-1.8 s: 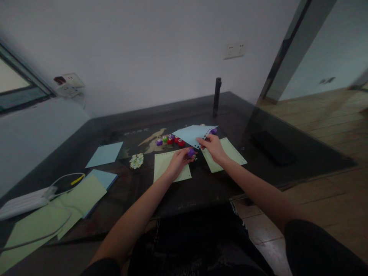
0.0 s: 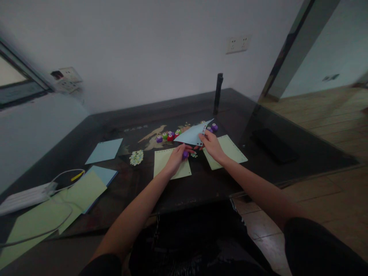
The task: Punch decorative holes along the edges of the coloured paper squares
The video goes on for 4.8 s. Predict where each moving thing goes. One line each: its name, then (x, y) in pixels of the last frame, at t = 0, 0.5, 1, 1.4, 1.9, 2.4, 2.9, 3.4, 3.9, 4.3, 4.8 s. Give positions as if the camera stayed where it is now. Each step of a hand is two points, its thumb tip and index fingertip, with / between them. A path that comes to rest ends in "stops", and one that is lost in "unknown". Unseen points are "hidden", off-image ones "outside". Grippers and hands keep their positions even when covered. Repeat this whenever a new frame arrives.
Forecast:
blue paper square with punched edges: (193, 135) (205, 117) (230, 108) (236, 120) (231, 118) (234, 118) (216, 124) (219, 138) (225, 151) stops
purple craft punch: (186, 155) (190, 144) (197, 127) (200, 127) hidden hidden hidden (195, 129) stops
left hand: (186, 144)/(191, 148) (196, 146)/(197, 140) (201, 131)/(201, 127) (200, 130)/(203, 124) unknown
right hand: (197, 134)/(198, 136) (213, 117)/(212, 119) (238, 117)/(235, 117) (241, 121)/(238, 123) (238, 122)/(235, 123) (239, 122)/(235, 123) (228, 130)/(224, 132) (229, 133)/(228, 131) (231, 142)/(230, 134) (229, 144)/(228, 136) (228, 143)/(228, 137)

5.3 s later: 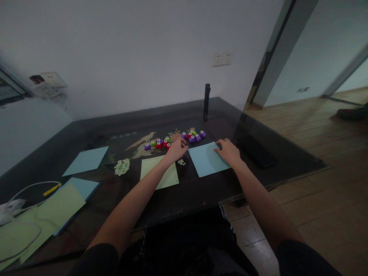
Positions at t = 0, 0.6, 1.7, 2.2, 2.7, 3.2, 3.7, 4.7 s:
green paper square with punched edges: (159, 172) (159, 172) (159, 172) (159, 172) (159, 171) (158, 167) (159, 151) (155, 147)
left hand: (188, 148)/(187, 144) (187, 150)/(189, 144) (160, 163)/(161, 156) (161, 164)/(160, 154) (161, 164)/(159, 154) (155, 155)/(144, 141) (153, 154)/(155, 156) unknown
right hand: (215, 149)/(216, 145) (216, 149)/(216, 145) (171, 158)/(169, 151) (170, 162)/(169, 154) (171, 159)/(169, 154) (169, 153)/(174, 154) (173, 138)/(176, 140) (170, 144)/(175, 148)

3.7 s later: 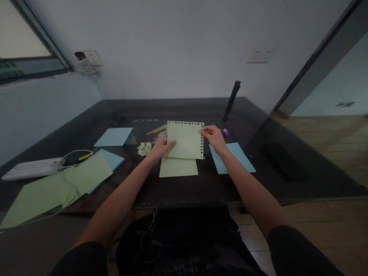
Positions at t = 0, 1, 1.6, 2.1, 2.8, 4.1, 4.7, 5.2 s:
green paper square with punched edges: (185, 140) (181, 136) (168, 127) (158, 122) (160, 123) (182, 134) (183, 134) (184, 136)
red craft punch: (190, 139) (190, 139) (190, 139) (190, 139) (192, 138) (204, 143) stops
right hand: (199, 131)/(201, 133) (195, 135)/(198, 140) (197, 130)/(195, 138) (196, 138)/(196, 140) (189, 141)/(190, 137) (206, 143)/(206, 140) stops

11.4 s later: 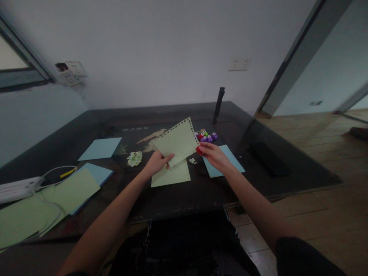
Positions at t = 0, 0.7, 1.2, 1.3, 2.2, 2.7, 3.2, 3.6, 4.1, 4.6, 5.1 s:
red craft punch: (200, 150) (200, 151) (200, 151) (199, 152) (204, 150) (203, 149) (210, 138) (213, 135) (205, 142) stops
right hand: (199, 148)/(199, 144) (199, 150)/(200, 145) (199, 150)/(200, 145) (200, 149)/(200, 145) (205, 145)/(200, 148) (204, 144)/(200, 146) (213, 136)/(212, 134) (212, 132)/(212, 134) (204, 140)/(202, 142) (203, 138)/(202, 143) (198, 149)/(200, 152)

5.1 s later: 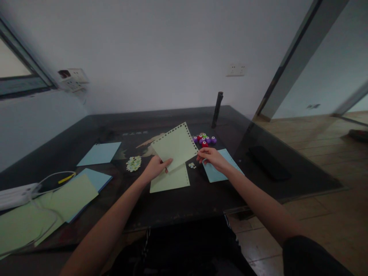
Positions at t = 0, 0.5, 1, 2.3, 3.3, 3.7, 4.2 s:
green paper square with punched edges: (175, 146) (176, 147) (178, 151) (180, 159) (181, 158) stops
left hand: (172, 160)/(170, 165) (173, 161)/(170, 167) (172, 159)/(168, 153) (184, 165)/(183, 162) (184, 162)/(184, 162) (185, 162)/(185, 163) (184, 164)/(183, 165)
right hand: (197, 154)/(199, 156) (197, 154)/(199, 156) (196, 153)/(198, 155) (186, 161)/(187, 163) stops

